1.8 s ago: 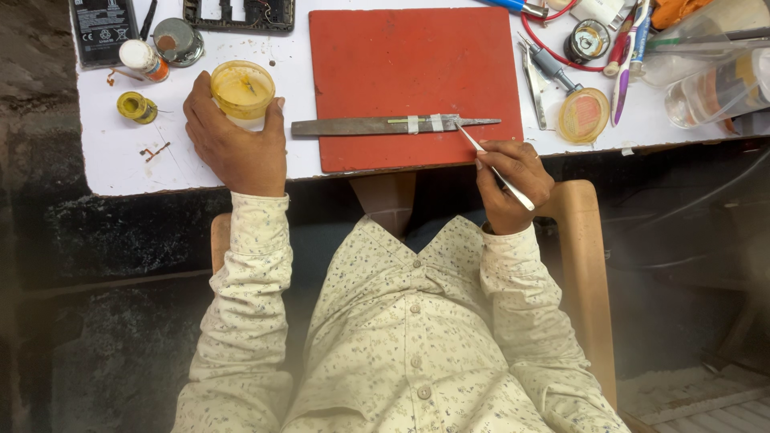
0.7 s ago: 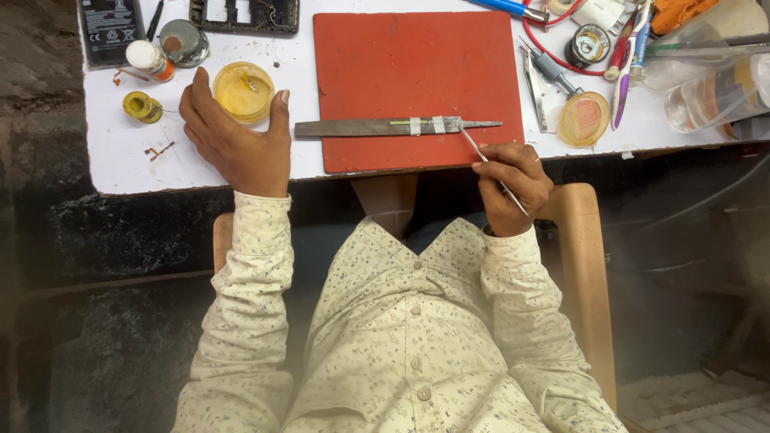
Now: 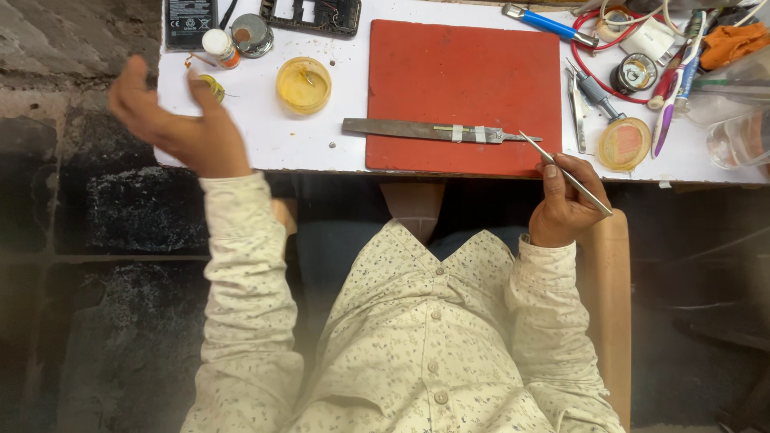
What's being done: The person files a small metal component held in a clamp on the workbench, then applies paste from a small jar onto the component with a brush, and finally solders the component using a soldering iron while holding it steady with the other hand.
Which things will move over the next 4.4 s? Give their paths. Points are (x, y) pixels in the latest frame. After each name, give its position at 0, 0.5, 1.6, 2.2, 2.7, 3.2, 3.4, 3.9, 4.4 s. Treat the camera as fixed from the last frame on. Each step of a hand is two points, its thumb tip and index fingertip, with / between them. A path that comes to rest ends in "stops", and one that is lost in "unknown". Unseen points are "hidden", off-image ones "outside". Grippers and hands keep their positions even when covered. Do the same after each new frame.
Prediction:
small paste jar with orange and blue label: (225, 53) (225, 52) (427, 117) (468, 151) (456, 155) (462, 148) (462, 151) (457, 124) (451, 135)
white jar cap: (215, 41) (216, 41) (437, 110) (487, 143) (485, 146) (483, 149) (487, 149) (547, 47) (547, 47)
slim metal tweezers: (565, 173) (563, 171) (683, 162) hidden hidden (505, 207) (513, 206) (556, 54) (635, 137)
left hand: (183, 61)/(121, 39) (240, 50)/(192, 10) (437, 132)/(430, 85) (474, 178)/(478, 131) (443, 145)/(438, 144) (451, 140)/(457, 143) (451, 132)/(452, 148) (433, 108)/(466, 112) (431, 109)/(459, 128)
right hand: (550, 164)/(559, 158) (547, 162)/(557, 156) (654, 159)/(627, 145) (477, 162)/(482, 136) (447, 178)/(466, 147) (470, 177)/(481, 150) (469, 178)/(485, 151) (526, 59)/(528, 25) (679, 111)/(598, 120)

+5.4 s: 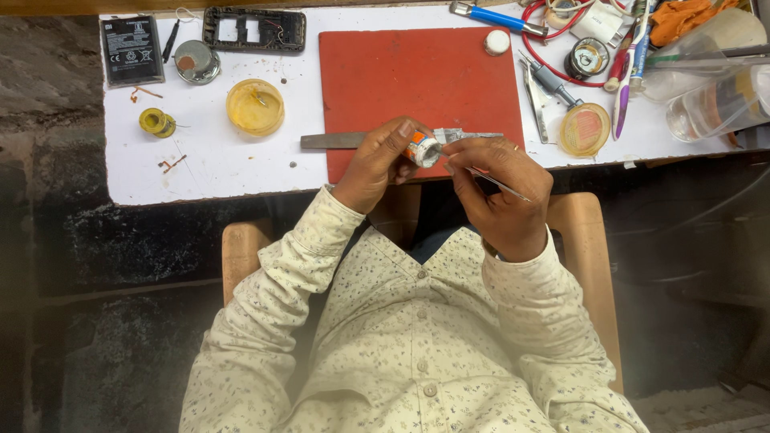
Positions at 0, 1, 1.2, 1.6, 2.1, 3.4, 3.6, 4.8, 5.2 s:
slim metal tweezers: (484, 177) (524, 149) (527, 161) (494, 187) stops
right hand: (453, 162)/(456, 156) (521, 148)/(521, 141) (505, 160)/(516, 152) (462, 171)/(469, 165) (458, 166)/(463, 161) (459, 171)/(465, 165) (458, 172)/(464, 165) (469, 177)/(480, 171) (464, 176)/(473, 169)

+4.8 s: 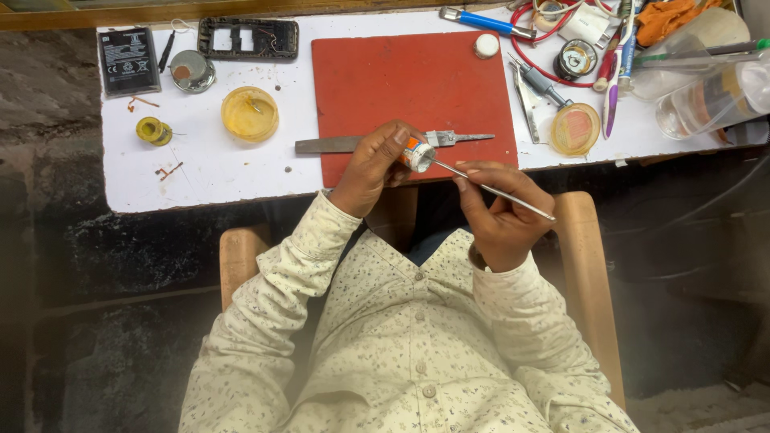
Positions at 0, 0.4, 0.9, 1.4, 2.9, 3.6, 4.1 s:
small paste jar with orange and blue label: (416, 154) (418, 155) (417, 155) (417, 163) (425, 173) (426, 172) (414, 158)
slim metal tweezers: (493, 190) (488, 188) (511, 161) (516, 181) (486, 186) (489, 184) (483, 212)
left hand: (400, 130)/(421, 151) (402, 130)/(423, 151) (401, 132)/(424, 151) (404, 142)/(423, 157) (419, 151)/(421, 164) (418, 150)/(421, 162) (396, 135)/(419, 157)
right hand: (463, 179)/(474, 172) (458, 178)/(467, 171) (505, 162)/(509, 152) (500, 176)/(512, 168) (471, 177)/(477, 173) (474, 175)/(479, 171) (464, 196)/(472, 197)

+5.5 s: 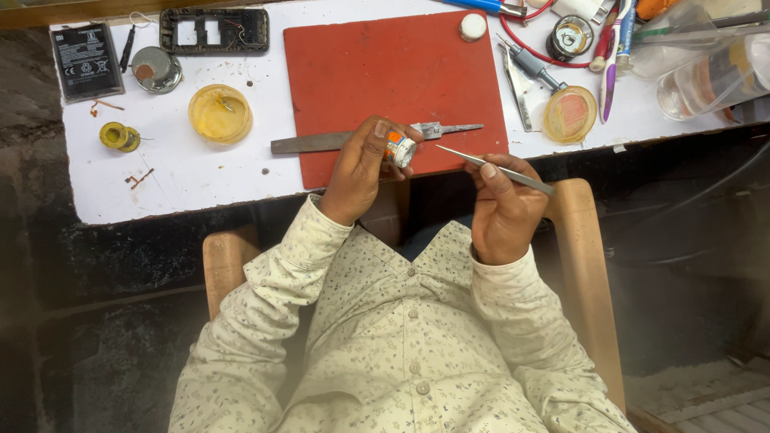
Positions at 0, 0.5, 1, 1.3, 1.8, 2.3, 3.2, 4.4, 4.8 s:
small paste jar with orange and blue label: (399, 148) (399, 149) (401, 149) (401, 148) (402, 148) (402, 149) (402, 148) (205, 65) (143, 99)
slim metal tweezers: (496, 168) (483, 173) (478, 175) (476, 176) (476, 175) (479, 172) (480, 173) (578, 135) (592, 66)
left hand: (378, 125)/(411, 140) (380, 125)/(411, 138) (382, 126)/(411, 137) (383, 125)/(410, 139) (384, 125)/(410, 138) (384, 124)/(409, 139) (383, 124)/(409, 140) (220, 59)/(189, 31) (161, 61)/(109, 45)
right hand: (488, 169)/(494, 159) (469, 162)/(472, 158) (465, 162)/(466, 160) (464, 164)/(466, 161) (465, 161)/(466, 159) (465, 161)/(468, 157) (468, 161)/(469, 158) (592, 136)/(578, 119) (584, 41)/(594, 36)

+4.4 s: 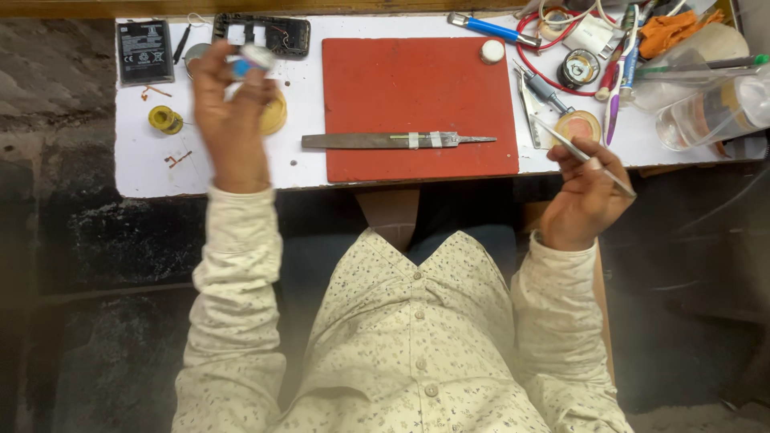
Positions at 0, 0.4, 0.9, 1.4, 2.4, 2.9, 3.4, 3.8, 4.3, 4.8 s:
small paste jar with orange and blue label: (251, 63) (189, 88) (207, 91) (204, 99) hidden hidden (207, 101) stops
slim metal tweezers: (582, 155) (598, 94) (552, 56) (536, 74) stops
dark corded soldering iron: hidden hidden hidden hidden hidden hidden (769, 226) (562, 211) (541, 203) (540, 203)
left hand: (261, 60)/(237, 34) (207, 58)/(163, 40) (227, 62)/(179, 45) (216, 74)/(174, 58) unknown
right hand: (594, 160)/(582, 144) (591, 74)/(600, 70) (557, 52)/(558, 41) (576, 75)/(577, 67) outside unknown

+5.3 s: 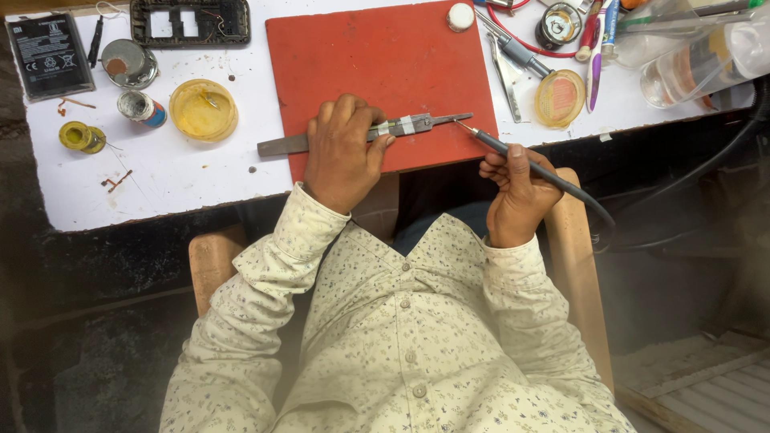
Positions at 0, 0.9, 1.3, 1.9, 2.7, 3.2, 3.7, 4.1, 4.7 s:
dark corded soldering iron: (532, 166) (487, 115) (526, 84) (539, 138) (476, 219) (525, 201) (490, 222) (429, 226) (517, 207)
right hand: (518, 145)/(510, 148) (464, 98)/(468, 80) (511, 65)/(504, 79) (512, 123)/(518, 111) (466, 209)/(466, 200) (525, 185)/(511, 188) (478, 205)/(483, 200) (421, 227)/(414, 222) (517, 194)/(507, 184)

